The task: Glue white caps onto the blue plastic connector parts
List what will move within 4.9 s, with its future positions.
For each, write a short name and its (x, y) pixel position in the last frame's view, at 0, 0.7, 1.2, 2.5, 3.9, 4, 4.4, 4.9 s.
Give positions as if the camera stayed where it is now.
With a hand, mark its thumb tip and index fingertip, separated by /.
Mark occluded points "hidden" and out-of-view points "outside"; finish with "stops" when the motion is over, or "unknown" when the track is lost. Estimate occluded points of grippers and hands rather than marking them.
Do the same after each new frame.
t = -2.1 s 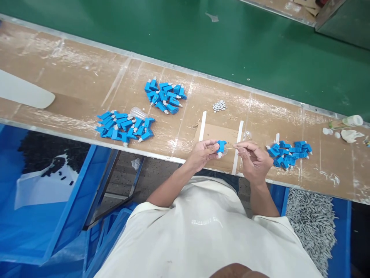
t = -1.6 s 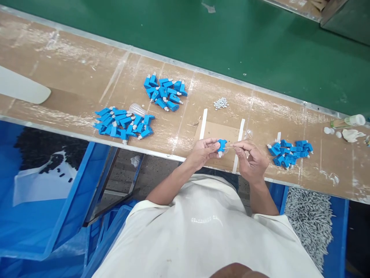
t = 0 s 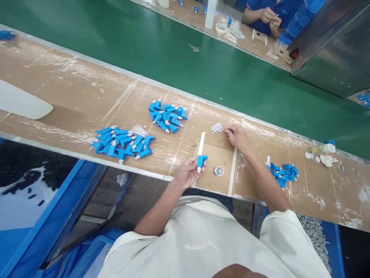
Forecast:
blue connector with white tip: (201, 161) (203, 157) (214, 155) (217, 153) (210, 163) (210, 163) (176, 122) hidden
small white cap: hidden hidden (229, 162) (221, 162) hidden hidden hidden hidden
left hand: (201, 162)/(203, 158) (204, 160)/(204, 156) (213, 156)/(215, 146) (218, 159)/(216, 147) (208, 166)/(216, 159) (209, 167)/(216, 161) (180, 117)/(174, 118) (180, 143)/(177, 138)
right hand: (226, 130)/(223, 131) (229, 134)/(230, 136) (231, 162)/(229, 157) (218, 164)/(222, 163) (229, 178)/(228, 173) (229, 177)/(228, 173) (245, 173)/(244, 174) (301, 165)/(302, 168)

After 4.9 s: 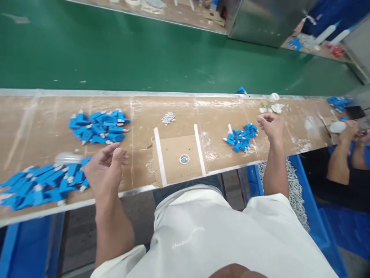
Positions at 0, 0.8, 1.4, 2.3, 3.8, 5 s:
blue connector with white tip: (242, 90) (239, 87) (197, 92) (175, 148) (152, 144) (162, 158)
left hand: (123, 148)/(119, 144) (150, 153)/(148, 149) (178, 139)/(179, 132) (181, 148)/(184, 130) (157, 144)/(158, 138) (173, 154)/(182, 149)
right hand: (256, 119)/(257, 121) (237, 99)/(239, 94) (200, 99)/(198, 97) (184, 146)/(183, 143) (184, 150)/(184, 153) (197, 148)/(195, 149)

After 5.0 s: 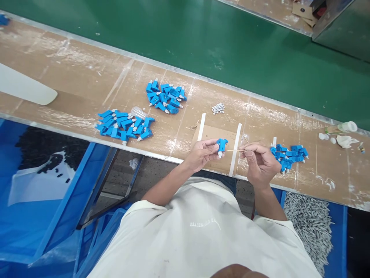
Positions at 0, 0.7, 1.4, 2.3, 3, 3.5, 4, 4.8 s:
blue connector with white tip: (222, 146) (222, 146) (221, 147) (197, 134) (186, 137) (197, 137) (195, 142) (222, 139)
thin wooden glue stick: (235, 150) (231, 149) (232, 149) (233, 120) hidden hidden hidden hidden
left hand: (221, 146)/(225, 145) (221, 147)/(225, 145) (219, 147)/(224, 145) (198, 139)/(202, 127) (192, 141)/(195, 131) (199, 140)/(201, 129) (194, 146)/(197, 137) (221, 140)/(225, 131)
right hand: (247, 150)/(243, 150) (241, 151)/(237, 150) (244, 150)/(240, 149) (232, 122)/(230, 121) (222, 116)/(223, 118) (216, 114)/(214, 120) (216, 121)/(216, 121) (229, 146)/(228, 145)

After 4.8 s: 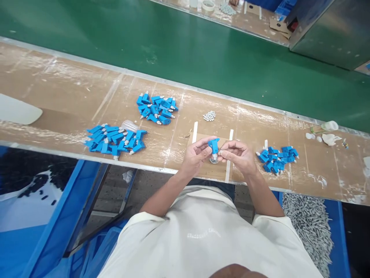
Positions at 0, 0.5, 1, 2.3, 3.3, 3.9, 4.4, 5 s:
blue connector with white tip: hidden hidden hidden hidden (285, 151) (234, 155) (198, 148) (196, 148)
left hand: (212, 148)/(216, 139) (212, 150)/(213, 138) (212, 150)/(211, 138) (174, 131)/(171, 126) (210, 153)/(205, 148) (235, 160)/(236, 150) (198, 146)/(197, 143) (197, 144)/(195, 145)
right hand: (220, 154)/(220, 152) (216, 151)/(217, 151) (213, 151)/(216, 152) (233, 155)/(235, 154) (288, 154)/(284, 149) (236, 157)/(234, 152) (217, 158)/(218, 155) (216, 156)/(212, 159)

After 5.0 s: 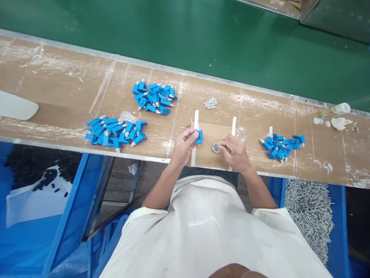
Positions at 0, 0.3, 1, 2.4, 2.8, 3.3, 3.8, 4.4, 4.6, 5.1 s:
blue connector with white tip: (199, 137) (205, 140) (213, 147) (212, 150) (194, 135) (189, 138) (188, 138) (188, 136) (187, 136) (192, 143)
thin wooden glue stick: (219, 146) (227, 142) (234, 142) (222, 144) (234, 144) (228, 136) hidden hidden hidden hidden
left hand: (200, 133)/(198, 134) (205, 136)/(204, 137) (213, 142)/(215, 147) (213, 144)/(214, 149) (195, 132)/(191, 135) (191, 132)/(186, 136) (189, 132)/(187, 133) (189, 131)/(187, 134) (188, 130)/(187, 133) (194, 136)/(193, 139)
right hand: (220, 145)/(216, 148) (227, 143)/(224, 144) (243, 141)/(238, 141) (231, 146)/(226, 145) (243, 142)/(241, 142) (231, 139)/(226, 135) (213, 109)/(211, 110) (207, 105)/(207, 109) (206, 104)/(205, 107) (206, 127)/(207, 128)

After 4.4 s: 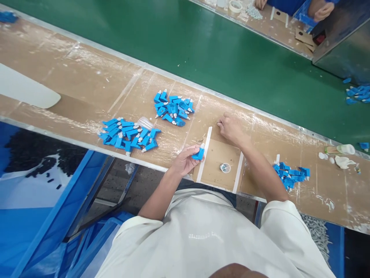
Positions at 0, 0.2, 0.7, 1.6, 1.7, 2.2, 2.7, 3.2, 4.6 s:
blue connector with white tip: (198, 154) (197, 152) (203, 162) (217, 169) (217, 169) (215, 168) (217, 171) (217, 169) (220, 174)
small white cap: hidden hidden (222, 152) (224, 167) (223, 168) (222, 167) (224, 168) (223, 167) hidden
left hand: (200, 149)/(198, 151) (199, 148)/(198, 149) (206, 157)/(204, 158) (220, 163)/(218, 165) (219, 163)/(218, 164) (218, 163)/(215, 165) (221, 165)/(216, 168) (218, 164)/(218, 166) (224, 168)/(220, 172)
right hand: (219, 124)/(218, 127) (219, 123)/(217, 126) (222, 152)/(219, 151) (226, 168)/(225, 167) (225, 167)/(224, 167) (224, 167)/(223, 167) (226, 168)/(224, 170) (228, 168)/(221, 168) (227, 173)/(221, 166)

